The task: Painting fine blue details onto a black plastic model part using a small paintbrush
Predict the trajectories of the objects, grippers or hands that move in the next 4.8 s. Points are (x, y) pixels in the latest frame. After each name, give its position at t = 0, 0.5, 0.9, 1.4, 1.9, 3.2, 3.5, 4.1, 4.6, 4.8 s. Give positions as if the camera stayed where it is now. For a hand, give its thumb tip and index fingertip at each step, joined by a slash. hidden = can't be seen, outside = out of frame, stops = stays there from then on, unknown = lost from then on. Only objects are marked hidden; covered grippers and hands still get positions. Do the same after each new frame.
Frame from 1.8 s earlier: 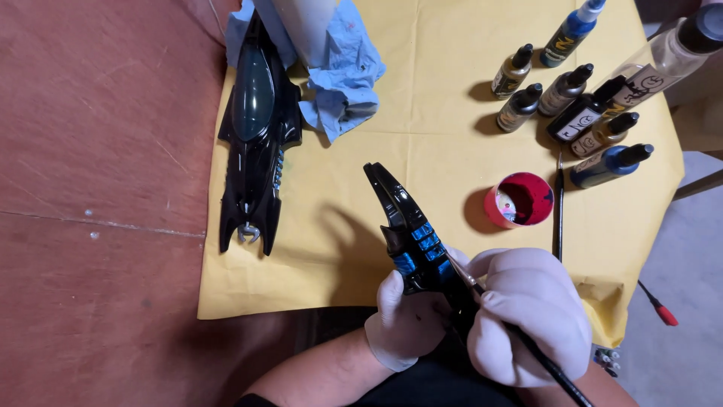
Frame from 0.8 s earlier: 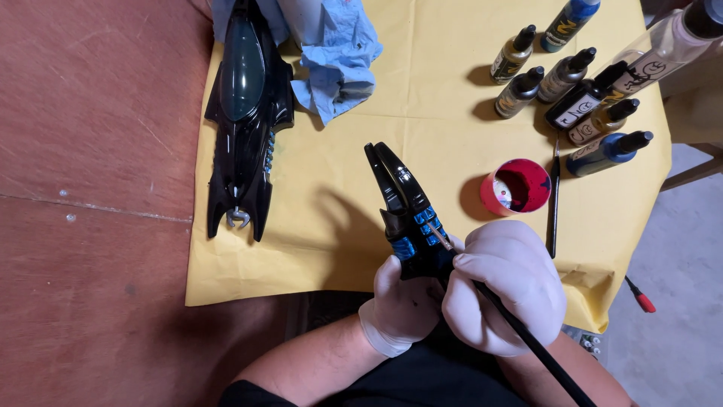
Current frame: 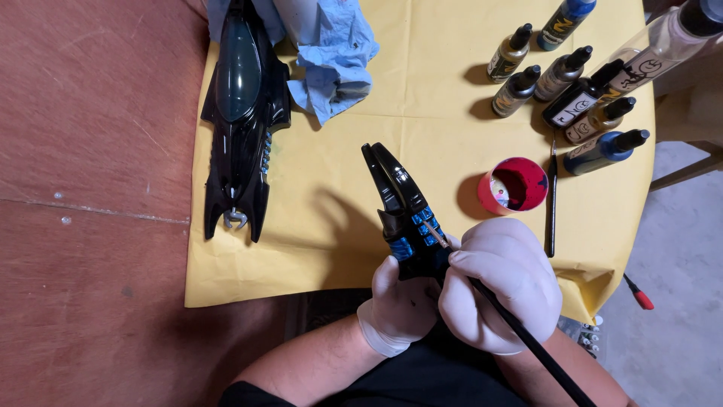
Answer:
black pronged model part with blue details: (425, 251) (424, 251) (425, 251) (425, 251) (425, 251) (427, 251) (426, 250) (408, 317) (423, 331) (423, 332)
long black fine-tipped paintbrush: (512, 320) (512, 320) (512, 322) (512, 321) (512, 321) (517, 322) (524, 325) (611, 278) (619, 295) (622, 299)
left hand: (390, 259)/(445, 237) (389, 260)/(445, 238) (391, 259)/(446, 239) (390, 259)/(446, 241) (391, 258)/(446, 238) (393, 257)/(452, 241) (392, 256)/(450, 241) (386, 269)/(419, 347) (398, 282)/(430, 377) (399, 283)/(423, 376)
right hand: (460, 259)/(458, 257) (462, 259)/(459, 257) (463, 261)/(462, 260) (465, 261)/(462, 260) (463, 259)/(463, 260) (469, 259)/(469, 260) (469, 262)/(469, 260) (556, 292)/(549, 280) (560, 308)/(558, 301) (557, 306)/(556, 303)

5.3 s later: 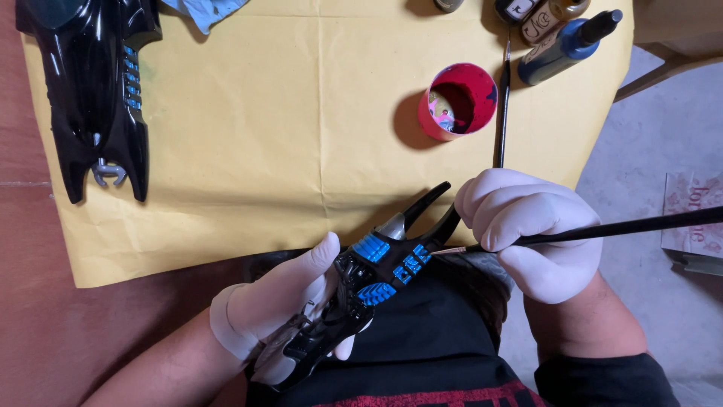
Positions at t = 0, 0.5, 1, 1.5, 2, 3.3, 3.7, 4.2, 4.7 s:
left hand: (330, 235)/(370, 324) (330, 235)/(375, 317) (330, 236)/(368, 324) (330, 234)/(372, 321) (330, 235)/(372, 323) (332, 236)/(366, 328) (333, 234)/(366, 326) (330, 232)/(371, 319) (331, 233)/(380, 308)

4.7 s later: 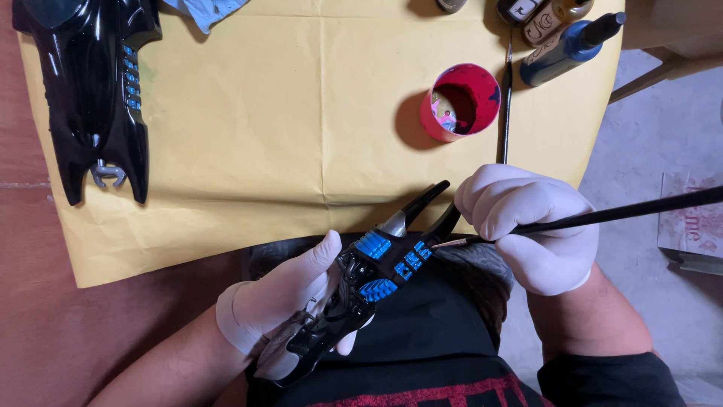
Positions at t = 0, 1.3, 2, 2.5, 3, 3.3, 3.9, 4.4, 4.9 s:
black pronged model part with blue details: (364, 279) (338, 255) (313, 205) (323, 195) (337, 231) (327, 206) (344, 214) stops
long black fine-tipped paintbrush: (583, 219) (682, 139) (540, 128) (614, 128) (559, 246) (486, 285) (455, 294) (441, 298) (441, 299)
left hand: (332, 233)/(381, 308) (297, 212)/(359, 293) (263, 164)/(326, 169) (280, 152)/(348, 242) (289, 203)/(372, 242) (277, 235)/(369, 202) (306, 238)/(377, 200) (307, 235)/(369, 196) (307, 235)/(373, 203)
right hand: (494, 240)/(492, 237) (574, 126)/(585, 122) (491, 107)/(488, 94) (529, 130)/(531, 120) (517, 252)/(532, 234) (440, 265)/(462, 256) (407, 260)/(417, 257) (385, 256)/(394, 246) (382, 247)/(389, 244)

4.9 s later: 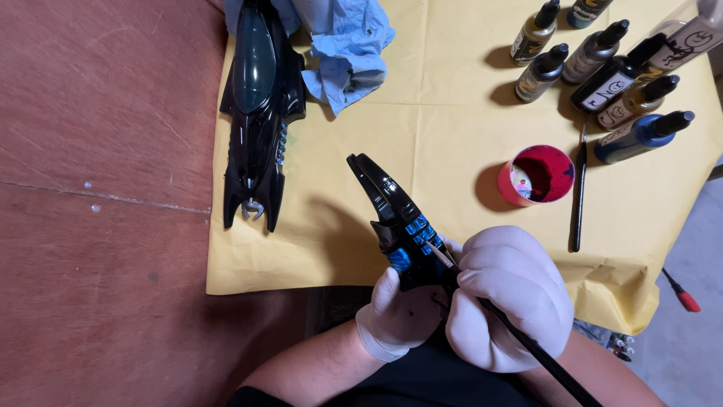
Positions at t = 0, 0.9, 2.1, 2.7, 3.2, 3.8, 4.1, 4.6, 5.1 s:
black pronged model part with blue details: (426, 258) (426, 258) (427, 257) (437, 272) (434, 307) stops
long black fine-tipped paintbrush: (516, 331) (517, 332) (517, 331) (600, 319) (668, 286) (661, 297) (662, 304) stops
left hand: (390, 272)/(449, 251) (390, 273)/(449, 244) (392, 272)/(450, 245) (403, 262)/(473, 278) (404, 258)/(454, 309) (407, 263)/(451, 349) (406, 261)/(447, 348) (407, 260)/(452, 342) (407, 259)/(456, 334)
right hand: (465, 282)/(472, 280) (467, 280)/(471, 280) (468, 282)/(473, 280) (548, 310)/(549, 301) (594, 295)/(599, 292) (560, 293)/(562, 301) (552, 287)/(557, 302) (546, 279)/(550, 299) (547, 281)/(547, 295)

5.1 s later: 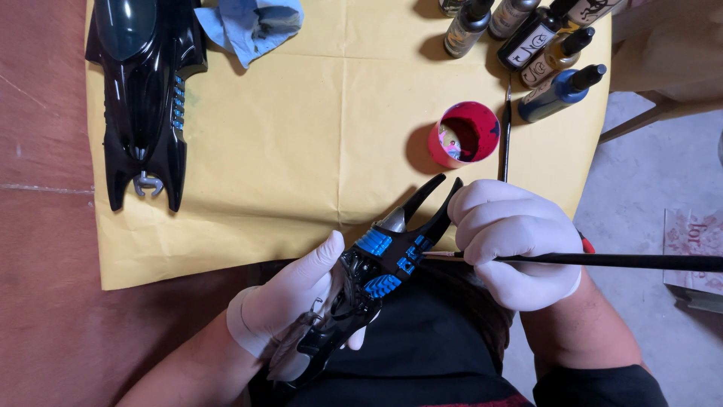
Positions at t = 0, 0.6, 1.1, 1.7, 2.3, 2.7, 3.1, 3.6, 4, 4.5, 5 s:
long black fine-tipped paintbrush: (578, 259) (578, 254) (578, 256) (577, 244) (574, 255) (602, 198) (595, 233) (576, 278) (572, 289) stops
left hand: (337, 231)/(391, 304) (338, 231)/(392, 301) (336, 231)/(389, 306) (336, 231)/(387, 309) (335, 231)/(388, 306) (335, 231)/(375, 313) (333, 226)/(376, 312) (336, 227)/(379, 314) (334, 227)/(376, 314) stops
right hand: (475, 245)/(476, 260) (475, 246)/(477, 260) (473, 244)/(474, 259) (479, 248)/(479, 255) (469, 244)/(468, 258) (557, 224)/(548, 216) (512, 243)/(512, 237) (498, 270)/(489, 267) (484, 270)/(476, 269) (475, 268)/(468, 268) (476, 266)/(466, 267)

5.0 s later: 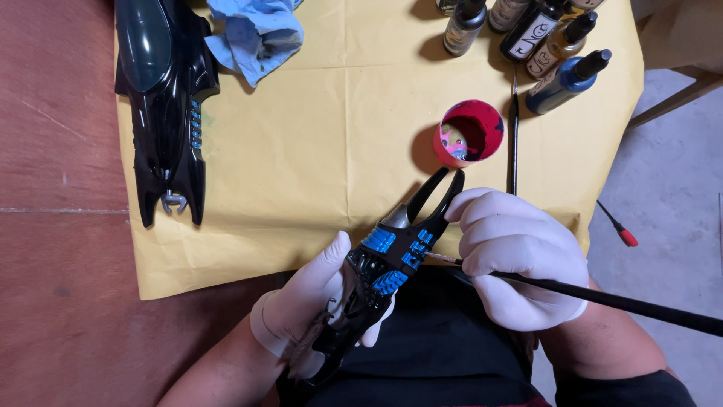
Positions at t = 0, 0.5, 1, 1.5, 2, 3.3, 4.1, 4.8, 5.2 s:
black pronged model part with blue details: (375, 275) (375, 275) (375, 275) (375, 275) (376, 276) (372, 267) (375, 244) (372, 232) (323, 205)
long black fine-tipped paintbrush: (576, 292) (577, 295) (578, 292) (575, 291) (576, 294) (584, 261) (537, 292) (579, 226) (583, 178)
left hand: (345, 234)/(384, 319) (343, 235)/(387, 317) (344, 236)/(383, 320) (344, 237)/(394, 313) (344, 237)/(391, 312) (337, 231)/(398, 287) (339, 259)/(419, 253) (340, 255)/(374, 202) (275, 203)/(354, 194)
right hand: (478, 268)/(468, 269) (476, 269)/(466, 270) (477, 270)/(468, 272) (480, 271)/(472, 271) (477, 272)/(467, 273) (545, 269)/(540, 259) (465, 265)/(476, 256) (520, 208)/(533, 195) (516, 154)/(520, 146)

